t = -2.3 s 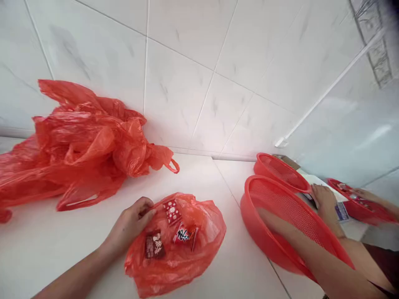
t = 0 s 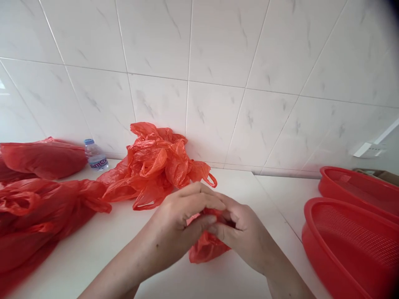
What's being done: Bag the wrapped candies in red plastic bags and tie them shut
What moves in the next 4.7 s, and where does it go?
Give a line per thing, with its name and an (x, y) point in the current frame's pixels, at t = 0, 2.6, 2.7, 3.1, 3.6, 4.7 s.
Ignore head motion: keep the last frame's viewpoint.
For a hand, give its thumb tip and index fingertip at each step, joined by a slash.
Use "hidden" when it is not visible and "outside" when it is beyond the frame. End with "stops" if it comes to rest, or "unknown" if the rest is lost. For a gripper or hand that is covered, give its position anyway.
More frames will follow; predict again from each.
left hand: (209, 212)/(224, 208) (206, 232)/(203, 237) (202, 228)/(204, 231) (203, 250)/(212, 230) (206, 277)/(218, 272) unknown
right hand: (210, 220)/(204, 203) (210, 231)/(212, 230) (211, 235)/(209, 225) (231, 203)/(216, 202) (228, 204)/(231, 217) (229, 207)/(226, 209)

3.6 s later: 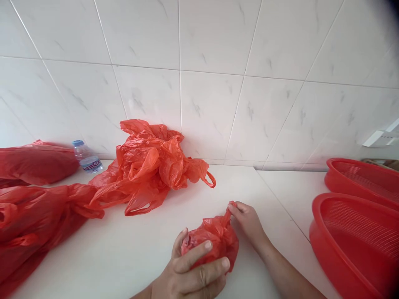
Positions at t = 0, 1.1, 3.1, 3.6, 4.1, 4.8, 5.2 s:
red plastic bag: (212, 243) hidden (62, 263) stops
red plastic bag: hidden (196, 171) (237, 193) (228, 192) (223, 209) (226, 229) (216, 231)
heap of empty red plastic bags: (148, 166) (148, 166) hidden (149, 169) (139, 174) stops
right hand: (229, 205)/(233, 218) (230, 207)/(227, 208) (258, 188)/(261, 188) (255, 196)/(249, 190) (246, 222)/(241, 225) (245, 268)/(239, 269) (245, 244)/(238, 217)

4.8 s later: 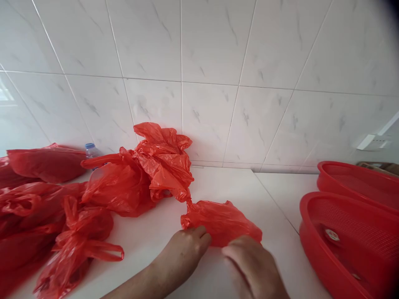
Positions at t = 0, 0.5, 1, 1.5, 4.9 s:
red plastic bag: (221, 223) (213, 227) (210, 235) (211, 254) (253, 266)
left hand: (192, 249)/(201, 254) (169, 249)/(180, 241) (191, 229)/(205, 219) unknown
right hand: (235, 252)/(230, 252) (240, 238)/(233, 213) (244, 257)/(236, 262) (230, 243)/(221, 226) unknown

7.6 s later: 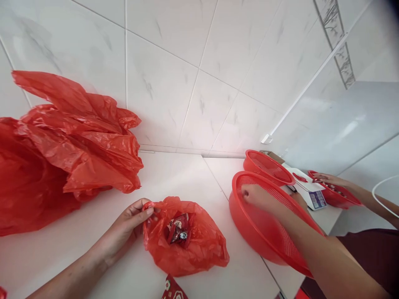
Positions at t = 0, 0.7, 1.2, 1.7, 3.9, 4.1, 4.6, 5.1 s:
red plastic bag: (185, 237) (184, 247) (182, 253) (178, 249) hidden hidden (85, 282) (115, 261)
handful of red wrapped candies: (178, 230) (178, 230) (178, 230) (178, 230) hidden (152, 250) hidden hidden
large red patterned snack packet: (174, 290) (174, 290) (174, 290) outside hidden hidden hidden hidden

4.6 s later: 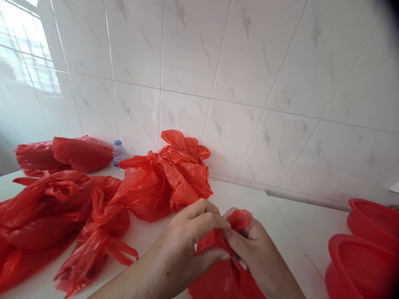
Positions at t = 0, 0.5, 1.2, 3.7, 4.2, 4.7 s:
red plastic bag: (224, 270) (232, 267) (231, 269) (66, 252) (59, 251) (59, 251)
red plastic bag: hidden hidden hidden (191, 190) (191, 190) (188, 201)
left hand: (225, 251)/(234, 237) (217, 221)/(213, 227) (216, 231)/(216, 234) (70, 253)/(80, 215) (137, 220)/(140, 209) (194, 181)/(192, 168)
right hand: (218, 223)/(225, 238) (247, 229)/(221, 227) (235, 218)/(222, 210) (230, 217)/(228, 217) (198, 212)/(211, 191) (204, 212)/(199, 210)

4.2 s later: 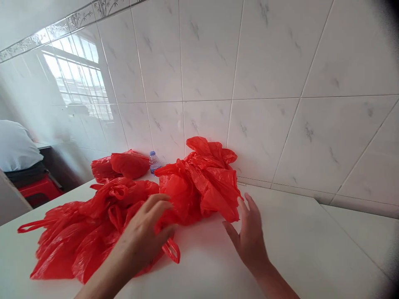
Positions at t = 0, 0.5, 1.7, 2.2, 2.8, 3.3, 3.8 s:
red plastic bag: (219, 195) (218, 207) outside outside outside outside outside
left hand: (173, 222)/(175, 212) (222, 186)/(219, 172) (250, 242)/(265, 241) (268, 263)/(276, 254) (284, 265)/(280, 280) (283, 268)/(282, 261) (250, 273)/(269, 276)
right hand: (230, 219)/(242, 197) (236, 220)/(231, 217) (335, 276)/(322, 274) outside outside outside/(295, 293) outside

